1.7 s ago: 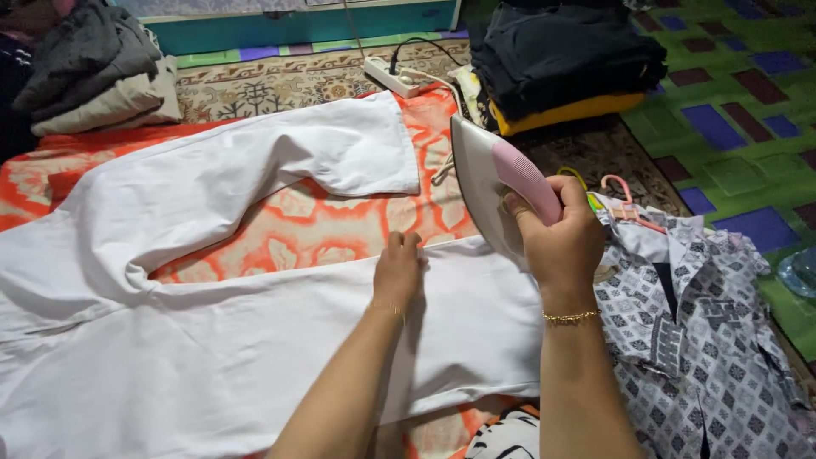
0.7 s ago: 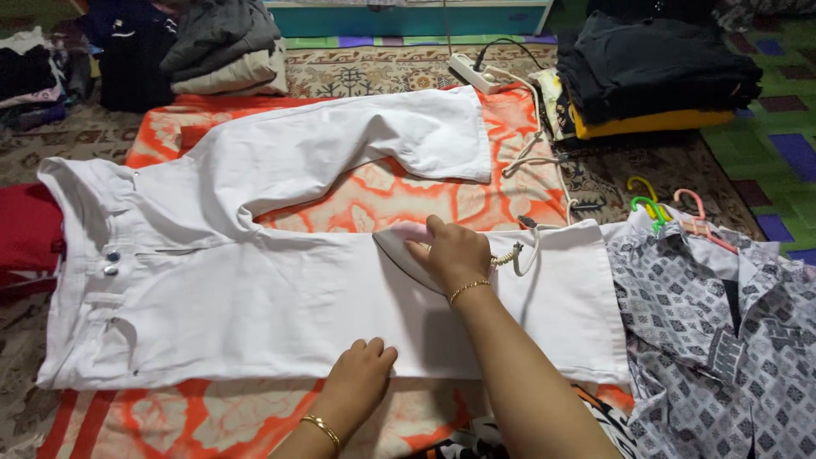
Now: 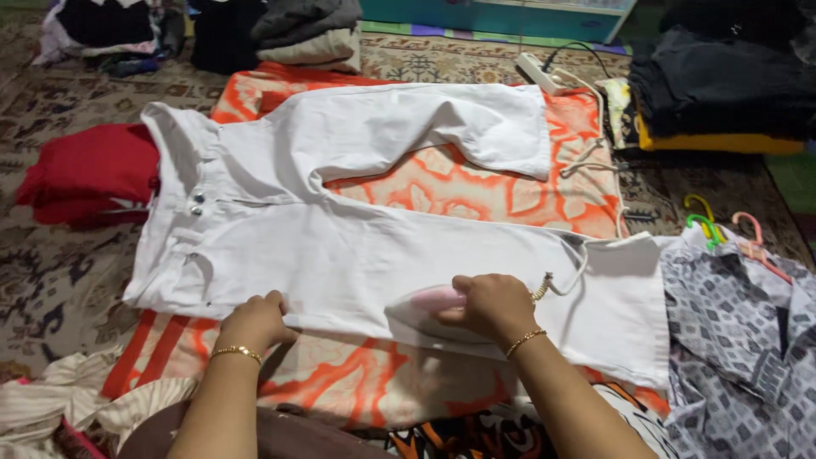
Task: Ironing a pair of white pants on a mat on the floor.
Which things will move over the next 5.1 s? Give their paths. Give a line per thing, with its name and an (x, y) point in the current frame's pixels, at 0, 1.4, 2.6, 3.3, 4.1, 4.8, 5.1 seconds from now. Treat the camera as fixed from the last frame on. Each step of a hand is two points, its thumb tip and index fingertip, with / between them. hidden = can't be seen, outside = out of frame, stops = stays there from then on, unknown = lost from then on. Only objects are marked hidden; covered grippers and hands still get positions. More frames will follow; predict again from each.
pink and white iron: (444, 312) (392, 303) (463, 287) (318, 222) (385, 223) (349, 228) (344, 214)
left hand: (295, 338)/(281, 309) (207, 285)/(201, 282) (328, 290)/(305, 253) (324, 281)/(302, 257) (336, 290)/(302, 256) (337, 285)/(311, 252) (341, 287)/(312, 253)
right hand: (434, 315)/(463, 298) (384, 306)/(412, 290) (450, 285)/(483, 277) (308, 219)/(336, 210) (372, 218)/(404, 214) (336, 225)/(366, 216) (332, 213)/(364, 207)

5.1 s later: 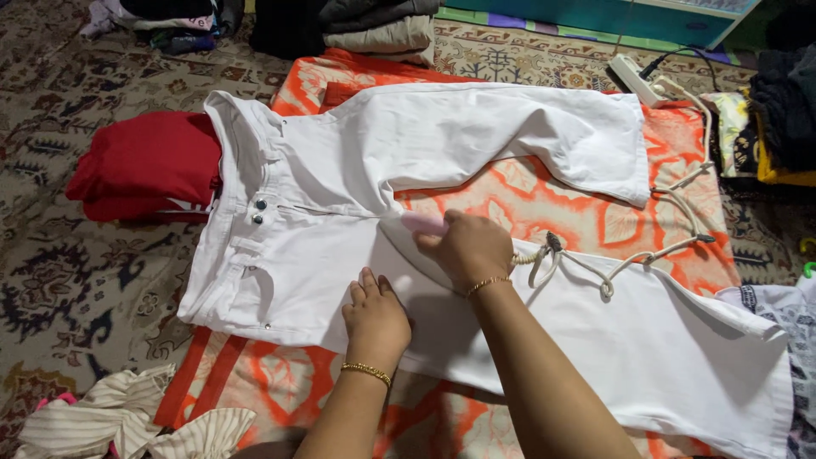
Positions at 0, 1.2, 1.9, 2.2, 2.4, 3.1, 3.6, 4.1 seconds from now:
pink and white iron: (427, 242) (456, 359) (502, 285) (514, 299) (531, 279) (616, 351) (628, 342) (664, 377)
left hand: (408, 319)/(377, 276) (393, 294)/(389, 259) (442, 364)/(429, 296) (441, 362)/(430, 296) (441, 363)/(430, 297) (469, 356)/(440, 294) (470, 361)/(438, 299) (455, 394)/(435, 352)
right hand: (416, 242)/(449, 235) (441, 359)/(478, 342) (491, 281)/(524, 275) (505, 297)/(541, 290) (518, 275)/(554, 268) (597, 348)/(635, 340) (619, 335)/(648, 310) (645, 373)/(676, 362)

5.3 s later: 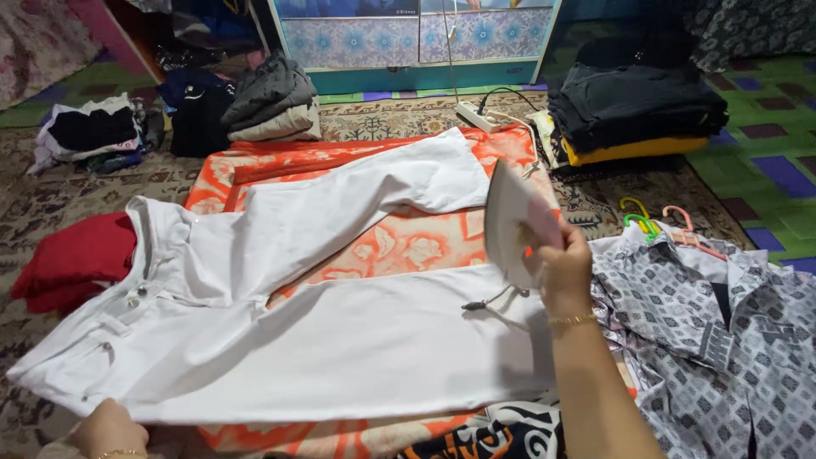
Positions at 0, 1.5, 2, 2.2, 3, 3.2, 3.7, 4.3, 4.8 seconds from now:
pink and white iron: (520, 227) (541, 196) (530, 198) (530, 198) (530, 198) (530, 198) (530, 198) (542, 202) (536, 162)
white pants: (274, 306) (316, 259) (288, 293) (281, 292) (236, 309) (236, 301) (238, 318) (266, 328) (262, 322)
left hand: (129, 422)/(112, 410) (476, 300)/(479, 278) (213, 348)/(192, 322) (159, 376)/(134, 353) (230, 324)/(206, 288) (239, 341)/(230, 290) (202, 343)/(215, 294) (223, 353)/(230, 312) (207, 274)/(210, 260)
right hand: (533, 243)/(542, 224) (538, 214)/(557, 209) (535, 303)/(558, 285) (540, 341)/(561, 329) (453, 244)/(455, 238) (444, 219)/(443, 213) (480, 299)/(474, 291) (545, 219)/(560, 211) (536, 186)/(560, 180)

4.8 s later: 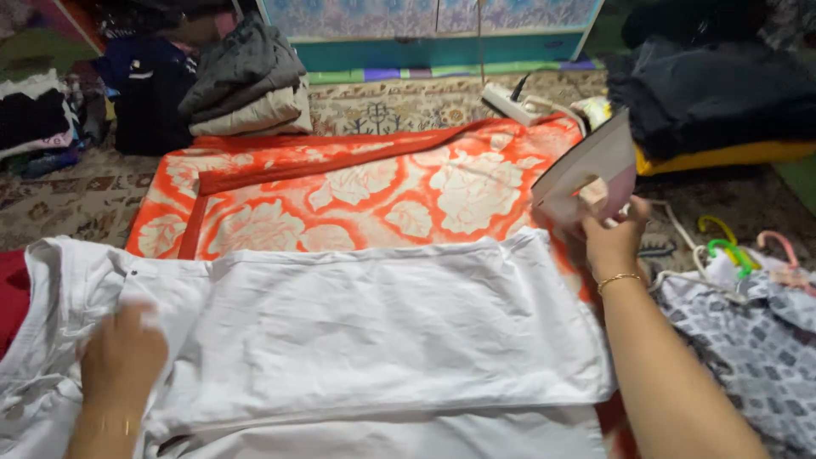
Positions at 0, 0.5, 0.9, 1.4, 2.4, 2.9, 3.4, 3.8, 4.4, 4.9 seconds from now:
pink and white iron: (590, 182) (593, 171) (593, 171) (593, 171) (586, 228) (540, 283) (539, 291) (542, 290) (539, 300) (549, 337)
white pants: (229, 389) (232, 378) (232, 359) (232, 349) (216, 381) stops
left hand: (152, 333)/(156, 313) (154, 283)/(148, 250) (129, 265)/(128, 246) (257, 406)/(287, 357) (438, 379)/(423, 336) stops
right hand: (585, 210)/(616, 203) (540, 242)/(555, 249) (557, 216)/(587, 211) (598, 346)/(614, 353) (587, 215)/(607, 206) (525, 280)/(557, 270) (531, 288)/(559, 269) (528, 288)/(559, 272) (532, 299)/(554, 274) (538, 350)/(565, 321)

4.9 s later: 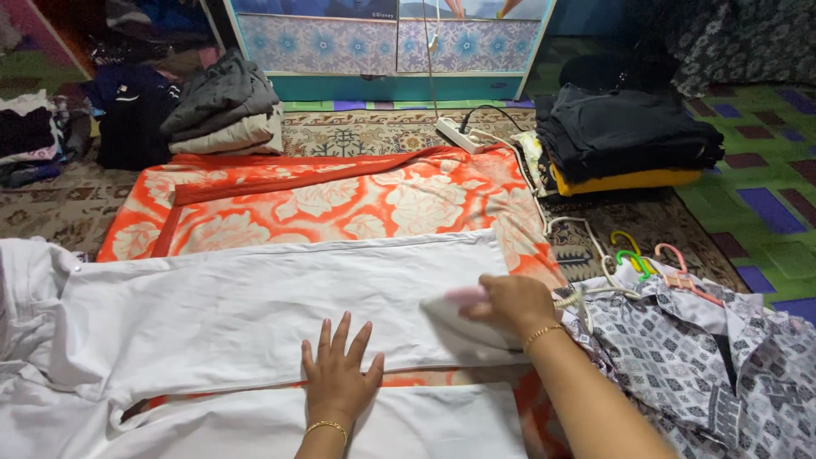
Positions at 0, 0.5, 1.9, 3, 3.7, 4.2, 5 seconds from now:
pink and white iron: (472, 315) (467, 325) (435, 265) (384, 278) (356, 315) (341, 325) (205, 374)
left hand: (381, 358)/(370, 322) (379, 359)/(367, 325) (375, 353)/(365, 318) (299, 401)/(293, 357) (217, 393)/(199, 359) (150, 401)/(138, 362) (156, 407)/(148, 366)
right hand: (462, 325)/(486, 302) (462, 320)/(485, 300) (426, 266)/(451, 247) (371, 282)/(397, 263) (351, 316)/(377, 293) (336, 333)/(367, 312) (191, 390)/(223, 353)

